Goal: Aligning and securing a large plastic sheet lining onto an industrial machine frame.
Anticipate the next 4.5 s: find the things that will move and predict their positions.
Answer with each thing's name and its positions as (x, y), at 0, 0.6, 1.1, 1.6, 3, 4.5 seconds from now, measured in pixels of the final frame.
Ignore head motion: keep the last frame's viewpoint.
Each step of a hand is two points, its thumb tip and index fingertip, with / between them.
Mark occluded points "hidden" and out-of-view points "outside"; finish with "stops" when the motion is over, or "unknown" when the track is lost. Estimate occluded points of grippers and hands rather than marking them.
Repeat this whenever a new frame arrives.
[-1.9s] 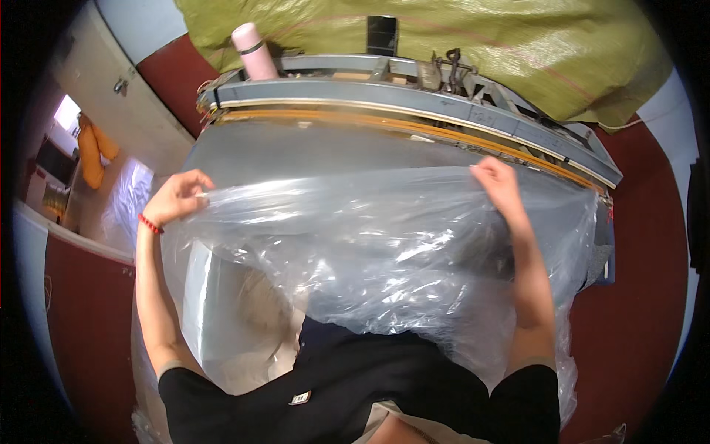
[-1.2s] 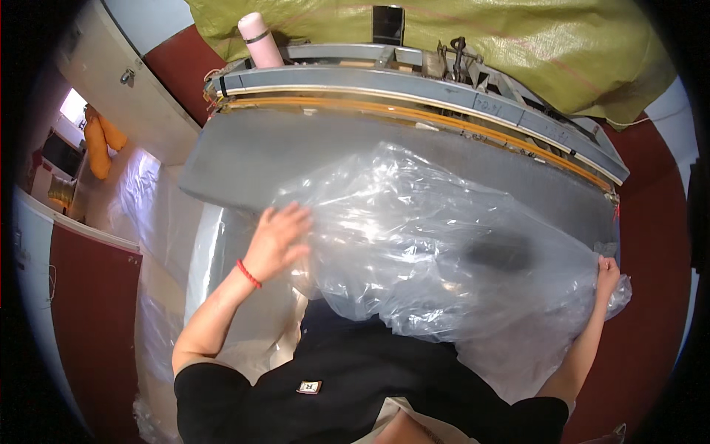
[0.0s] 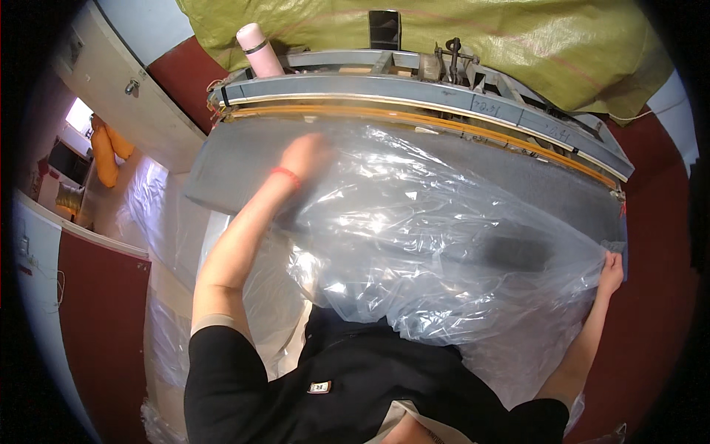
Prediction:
clear plastic sheet: (422, 239) (441, 244) (451, 252) (474, 214) (544, 244) (443, 346)
left hand: (328, 150)/(324, 145) (356, 143)/(350, 141) (363, 149)/(359, 145) (318, 109)/(326, 119) (247, 191)/(248, 190) (259, 233)/(253, 225)
right hand: (611, 251)/(612, 258) (613, 259)/(613, 265) (614, 298)/(610, 305) (632, 227)/(629, 228) (610, 327)/(609, 326) (609, 352)/(623, 350)

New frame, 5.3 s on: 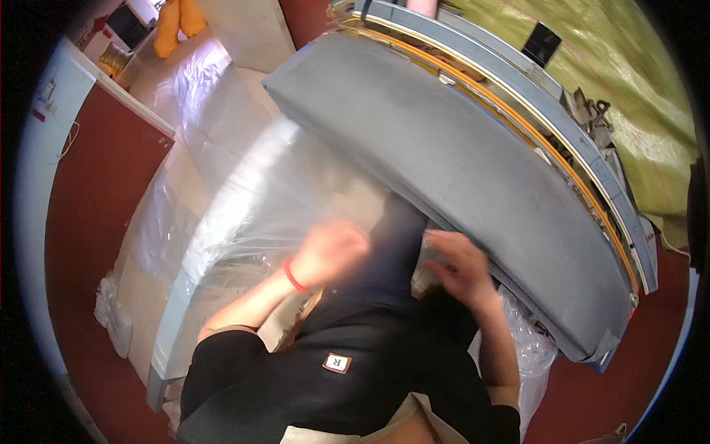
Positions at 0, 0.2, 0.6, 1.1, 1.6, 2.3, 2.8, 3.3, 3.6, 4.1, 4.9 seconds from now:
clear plastic sheet: (250, 211) (288, 211) (361, 240) (433, 282) (499, 196) (479, 213) (508, 240) (490, 216) (394, 183) (438, 195) (438, 195)
clear plastic sheet: hidden hidden hidden hidden hidden hidden hidden hidden hidden (230, 239) (259, 200)
left hand: (358, 247)/(356, 247) (421, 291)/(419, 289) (482, 299)/(492, 274) (479, 285)/(476, 273) outside (374, 78)/(367, 69) (353, 68)/(348, 51) (300, 43)/(294, 33) (242, 162)/(230, 147) (191, 284)/(191, 287) (340, 151)/(347, 151)
right hand: (440, 263)/(441, 238) (398, 272)/(401, 237) (501, 311)/(504, 310) (570, 367)/(569, 359) (608, 360)/(610, 357) (588, 341)/(594, 334) (600, 305)/(611, 301) (601, 299)/(614, 299) (607, 333)/(614, 331) (612, 350)/(619, 351) (468, 207)/(465, 182)

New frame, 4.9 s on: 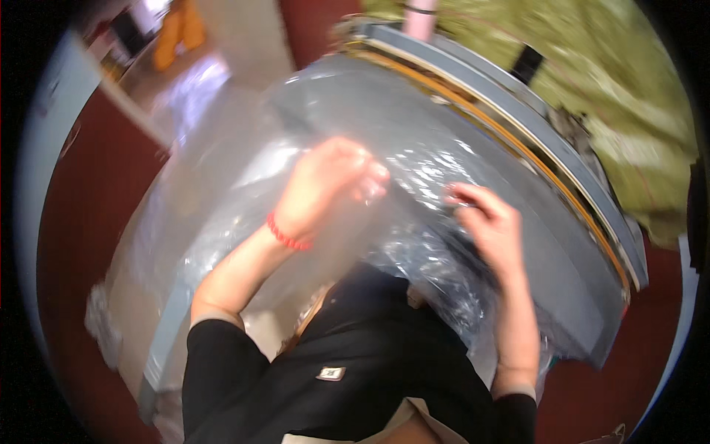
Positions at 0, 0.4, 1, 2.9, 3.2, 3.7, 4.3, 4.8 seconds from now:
clear plastic sheet: (438, 205) (438, 205) (438, 205) (487, 277) (491, 280) (497, 263) (496, 263) (506, 263)
clear plastic sheet: (283, 200) (383, 208) (329, 212) (482, 288) (493, 289) (507, 284) (517, 288) (516, 285)
left hand: (360, 159)/(364, 159) (374, 160)/(372, 157) (269, 242)/(272, 241) (435, 151)/(426, 155) (434, 147)/(426, 151) (443, 152)/(437, 149) (439, 149)/(435, 143) (438, 162)/(435, 155)
right hand: (466, 212)/(464, 190) (496, 197)/(492, 197) (536, 161)/(527, 156) (532, 372)/(529, 374) (568, 356)/(567, 356) (607, 302)/(608, 302) (580, 342)/(581, 338) (607, 311)/(602, 318)

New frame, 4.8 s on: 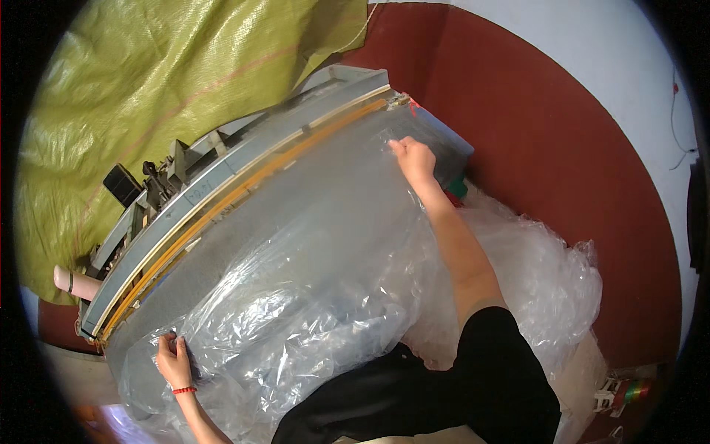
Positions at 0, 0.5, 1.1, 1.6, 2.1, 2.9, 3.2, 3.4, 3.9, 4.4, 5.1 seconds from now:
clear plastic sheet: (316, 244) (310, 248) (304, 254) (242, 323) (265, 322) (246, 325) (242, 332) (247, 328) (248, 285) (246, 290) (240, 348)
clear plastic sheet: (300, 300) (293, 296) (289, 293) (253, 341) (269, 331) (250, 331) (246, 337) (250, 334) (247, 290) (244, 294) (228, 361)
left hand: (179, 340)/(173, 340) (177, 340)/(172, 340) (178, 338)/(174, 339) (176, 386)/(178, 384) (182, 381)/(162, 361) (155, 333)/(151, 330) (154, 330)/(153, 328) (147, 324)/(144, 325) (116, 320)/(120, 323) (114, 321)/(116, 323) (139, 371)/(138, 368)
right hand: (394, 142)/(403, 147) (401, 156)/(400, 147) (383, 139)/(394, 132) (419, 119)/(427, 117) (422, 118)/(431, 119) (440, 114)/(445, 120) (475, 116)/(471, 118) (469, 117)/(466, 119) (364, 108)/(368, 114) (383, 102)/(383, 106) (274, 164)/(272, 145)

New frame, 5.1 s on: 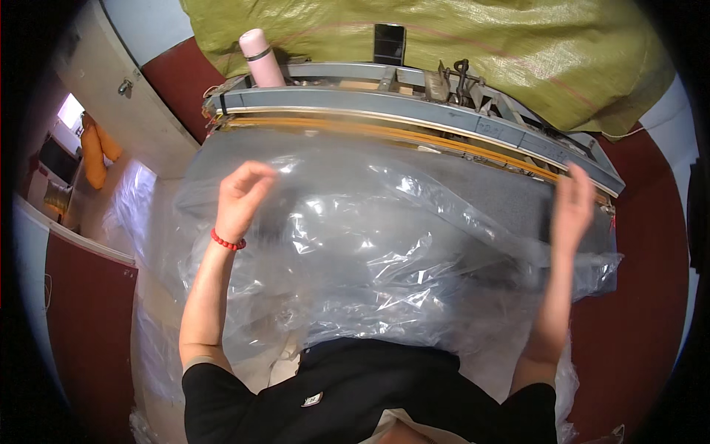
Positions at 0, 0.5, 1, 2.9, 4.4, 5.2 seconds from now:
clear plastic sheet: (383, 255) (362, 276) (345, 264) (493, 309) (377, 244) (392, 247)
clear plastic sheet: (383, 261) (363, 281) (340, 270) (490, 312) (378, 250) (387, 252)
left hand: (270, 180)/(273, 177) (268, 265)/(278, 263) (153, 176)/(154, 169) (601, 248)/(598, 257) (250, 191)/(244, 180) (304, 159)/(298, 155)
right hand: (565, 179)/(573, 167) (451, 192)/(455, 195) (640, 278)/(636, 282) (609, 252)/(610, 258) (614, 251)/(615, 256) (637, 273)/(635, 273)

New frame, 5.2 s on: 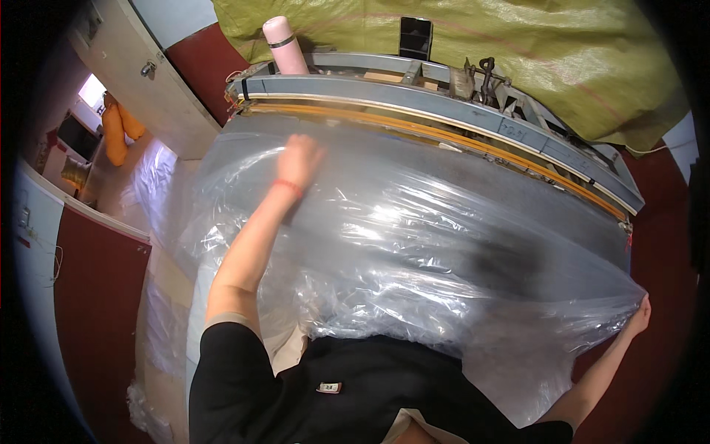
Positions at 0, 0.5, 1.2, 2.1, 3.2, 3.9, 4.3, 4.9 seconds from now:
clear plastic sheet: (405, 244) (445, 241) (452, 221) (374, 252) (391, 301) (354, 204) (372, 225) (478, 254)
clear plastic sheet: (399, 250) (444, 246) (450, 225) (374, 257) (385, 301) (354, 223) (362, 259) (462, 283)
left hand: (322, 150)/(316, 146) (289, 113)/(290, 118) (272, 107)/(273, 113) (264, 185)/(266, 182) (206, 152)/(213, 149) (145, 113)/(137, 104) (224, 162)/(219, 151) (260, 143)/(258, 143)
right hand: (646, 295)/(644, 295) (656, 270)/(651, 265) (622, 218)/(621, 222) (539, 173)/(544, 156) (643, 305)/(639, 305) (634, 281)/(632, 282) (628, 279)/(627, 282) (623, 262)/(624, 270)

